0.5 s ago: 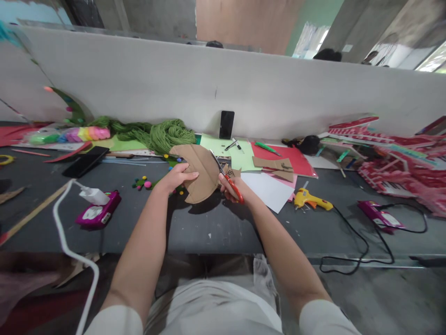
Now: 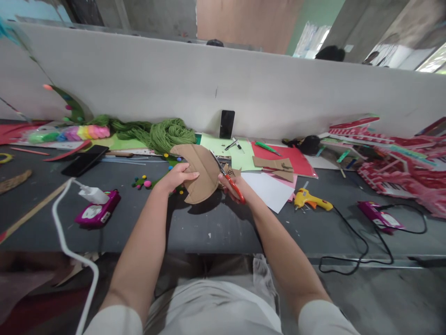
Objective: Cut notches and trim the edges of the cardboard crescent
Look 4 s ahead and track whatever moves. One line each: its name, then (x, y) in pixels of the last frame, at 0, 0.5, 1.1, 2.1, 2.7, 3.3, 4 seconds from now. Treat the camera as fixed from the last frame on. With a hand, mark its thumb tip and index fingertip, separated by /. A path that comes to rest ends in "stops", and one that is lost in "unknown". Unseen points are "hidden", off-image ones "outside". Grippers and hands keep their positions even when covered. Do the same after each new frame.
brown cardboard crescent: (202, 171) (203, 173) (202, 174) (204, 180) stops
left hand: (201, 175)/(199, 174) (202, 178)/(200, 176) (200, 179)/(198, 177) (199, 185)/(200, 181) (200, 187)/(197, 183) (200, 187)/(196, 184) (200, 166)/(197, 167)

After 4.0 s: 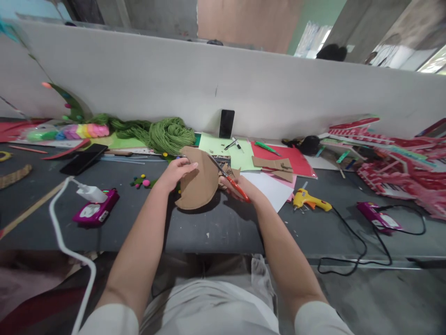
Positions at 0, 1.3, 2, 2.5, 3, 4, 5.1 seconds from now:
brown cardboard crescent: (201, 180) (194, 183) (194, 185) (194, 186) (194, 187) hidden (195, 193)
right hand: (218, 176)/(230, 194) (212, 183)/(225, 199) (210, 182)/(223, 199) (209, 181)/(221, 198) (209, 184)/(224, 200) (209, 181)/(221, 198) (212, 183)/(225, 199)

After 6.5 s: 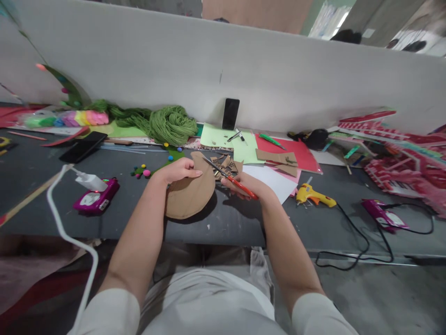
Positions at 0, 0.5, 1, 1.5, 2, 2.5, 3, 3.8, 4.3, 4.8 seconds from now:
brown cardboard crescent: (195, 191) (195, 192) (193, 177) (188, 172) (186, 173) (187, 173) (188, 174) (190, 177) (191, 180) (193, 180)
scissors with red and yellow handles: (230, 180) (231, 181) (220, 178) (219, 176) (215, 178) (214, 175) (217, 175) (218, 175) stops
left hand: (203, 175)/(193, 178) (203, 180)/(189, 177) (193, 157)/(193, 161) (192, 150)/(194, 151) (190, 150)/(192, 153) (189, 151)/(191, 155) (190, 153)/(193, 156) (194, 155)/(196, 160) (198, 156)/(198, 163) (199, 156)/(200, 163)
right hand: (219, 183)/(235, 195) (218, 185)/(233, 196) (208, 178)/(222, 190) (205, 181)/(217, 190) (208, 188)/(219, 191) (213, 180)/(222, 186) (210, 181)/(224, 189) (209, 179)/(221, 191) stops

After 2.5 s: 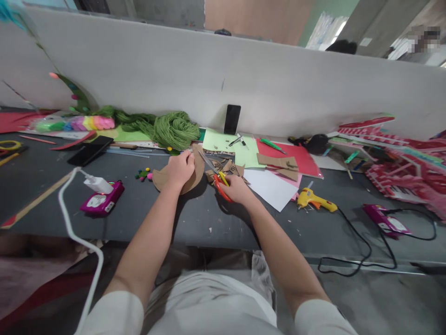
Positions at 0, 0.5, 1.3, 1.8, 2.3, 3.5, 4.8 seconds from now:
brown cardboard crescent: (190, 177) (191, 178) (193, 181) (194, 183) (196, 183) (196, 184) (206, 192)
scissors with red and yellow handles: (216, 179) (220, 178) (221, 179) (222, 180) (223, 180) (223, 179) (240, 164)
left hand: (192, 155)/(194, 159) (193, 157)/(196, 160) (197, 159)/(199, 164) (201, 160)/(201, 167) (201, 160)/(202, 167) (203, 161)/(204, 168) (223, 177)/(221, 182)
right hand: (216, 184)/(224, 189) (212, 185)/(226, 192) (212, 183)/(223, 194) (212, 181)/(222, 193) (213, 179)/(221, 192) (212, 180)/(223, 193) (224, 168)/(229, 171)

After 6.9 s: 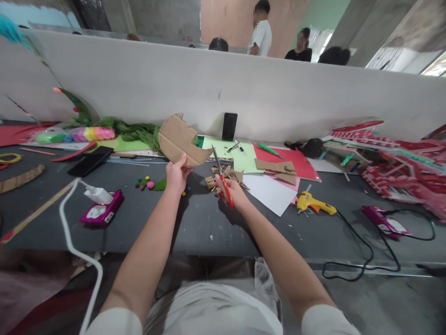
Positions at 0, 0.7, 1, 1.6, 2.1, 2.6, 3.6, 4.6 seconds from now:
brown cardboard crescent: (179, 142) (182, 143) (182, 144) (185, 147) (189, 153) (191, 160) (186, 175) (184, 175)
scissors with red and yellow handles: (222, 177) (224, 176) (223, 177) (225, 176) (226, 176) (230, 181) (230, 196) (230, 197)
left hand: (188, 153)/(187, 154) (191, 154)/(190, 155) (190, 154)/(189, 155) (201, 158)/(197, 156) (206, 162)/(201, 157) (212, 169)/(205, 164) (208, 182)/(206, 181) (211, 184)/(209, 182)
right hand: (215, 175)/(215, 188) (215, 174)/(217, 191) (214, 176)/(217, 193) (218, 172)/(215, 188) (218, 172)/(216, 186) (219, 179)/(219, 195) (218, 196)/(218, 208) (221, 193)/(218, 209)

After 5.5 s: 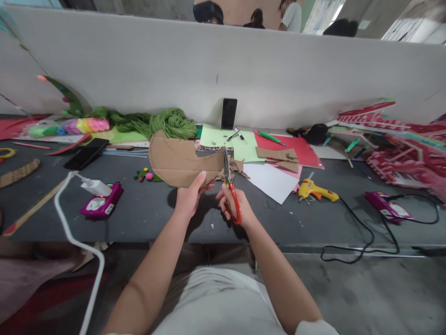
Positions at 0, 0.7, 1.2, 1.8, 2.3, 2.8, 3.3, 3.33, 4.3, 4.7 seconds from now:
brown cardboard crescent: (180, 164) (182, 164) (197, 166) (181, 168) (189, 144) (194, 148) (195, 151) (195, 151) (205, 155) (204, 154)
scissors with red and yellow handles: (231, 187) (235, 185) (246, 179) (234, 186) (245, 171) (244, 179) (241, 183) (241, 183) (238, 189) (237, 189)
left hand: (207, 173)/(205, 171) (206, 172)/(206, 172) (218, 180)/(218, 178) (206, 176)/(205, 174) (193, 164)/(190, 154) (182, 157)/(178, 144) (182, 156)/(178, 146) (182, 156)/(178, 146) (205, 168)/(202, 162) (205, 169)/(203, 163)
right hand: (221, 183)/(218, 200) (225, 182)/(221, 193) (225, 183)/(230, 186) (224, 183)/(218, 194) (236, 174)/(239, 186) (237, 183)/(238, 194) (234, 190)/(240, 198) (234, 190)/(241, 199) (226, 191)/(232, 194) (225, 191)/(235, 197)

